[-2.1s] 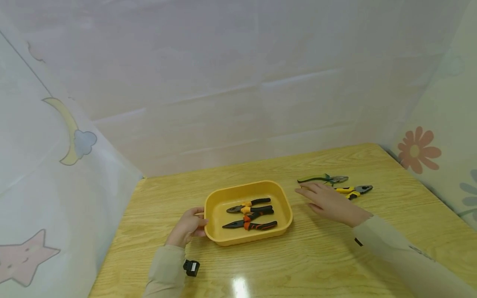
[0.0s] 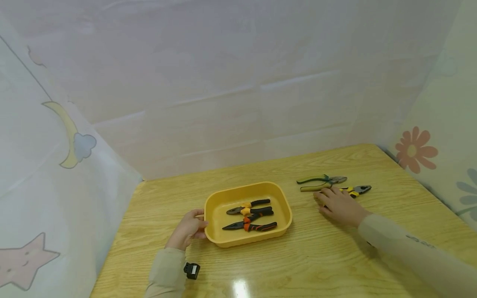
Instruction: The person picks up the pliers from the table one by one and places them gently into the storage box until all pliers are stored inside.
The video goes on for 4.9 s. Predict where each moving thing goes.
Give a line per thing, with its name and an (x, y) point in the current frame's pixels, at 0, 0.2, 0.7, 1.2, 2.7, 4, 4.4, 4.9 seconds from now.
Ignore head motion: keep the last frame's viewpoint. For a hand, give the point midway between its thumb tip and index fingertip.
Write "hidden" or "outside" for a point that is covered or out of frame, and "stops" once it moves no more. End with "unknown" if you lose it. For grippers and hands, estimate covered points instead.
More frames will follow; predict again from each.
yellow and black combination pliers: (353, 192) (353, 192) (351, 192) (350, 191) (350, 191) (357, 185) (353, 183) (342, 180)
right hand: (322, 203) (322, 203) (323, 205) (326, 197) (351, 199) (361, 196) (356, 195) (347, 194)

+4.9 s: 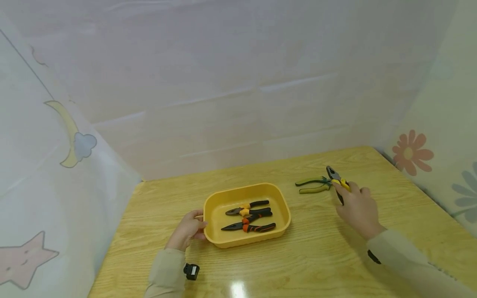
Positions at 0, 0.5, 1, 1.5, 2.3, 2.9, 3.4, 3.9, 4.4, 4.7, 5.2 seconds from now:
yellow and black combination pliers: (340, 181) (331, 180) (321, 180) (308, 182) (291, 186) (280, 189) (274, 193) (265, 198) (255, 210) (254, 214) (249, 217)
right hand: (344, 195) (336, 194) (327, 194) (316, 195) (299, 199) (289, 203) (283, 206) (274, 212) (270, 220) (268, 222) (262, 228)

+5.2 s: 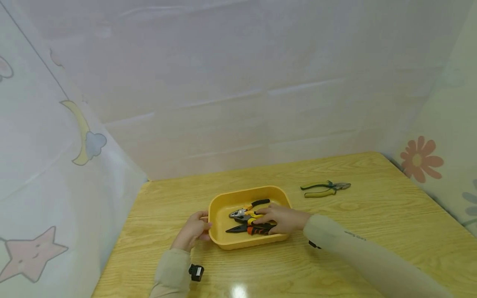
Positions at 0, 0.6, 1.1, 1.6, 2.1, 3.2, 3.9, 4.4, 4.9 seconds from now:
green-handled pliers: (328, 188) (328, 188) (328, 188) (328, 188) (329, 186) (332, 185) (337, 184) (336, 181) (331, 177)
right hand: (266, 230) (282, 223) (283, 211) (312, 187) (309, 186) (330, 186) (336, 186) (338, 185) (330, 181)

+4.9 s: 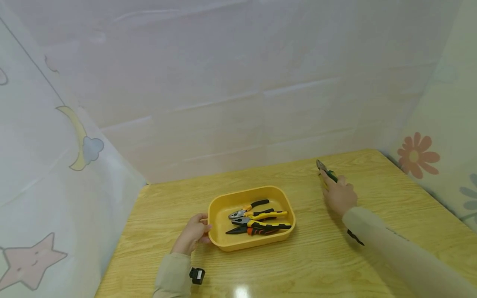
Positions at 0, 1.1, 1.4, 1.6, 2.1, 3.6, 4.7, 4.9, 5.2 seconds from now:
green-handled pliers: (329, 175) (315, 172) (311, 171) (309, 172) (302, 174) (277, 185) (264, 197) (263, 198) (260, 203)
right hand: (329, 180) (318, 181) (313, 181) (311, 182) (306, 185) (286, 198) (273, 208) (273, 209) (271, 213)

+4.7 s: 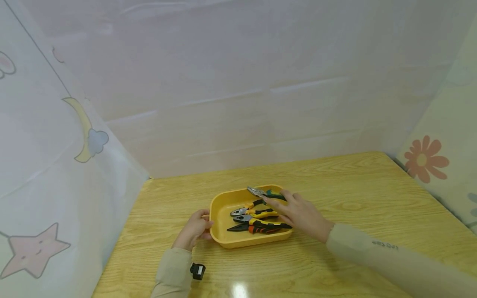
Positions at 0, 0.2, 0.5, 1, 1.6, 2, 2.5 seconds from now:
green-handled pliers: (267, 196) (265, 197) (263, 202) (259, 206) (254, 209) (254, 209) hidden
right hand: (275, 207) (275, 208) (272, 213) (272, 216) (268, 218) (265, 219) unknown

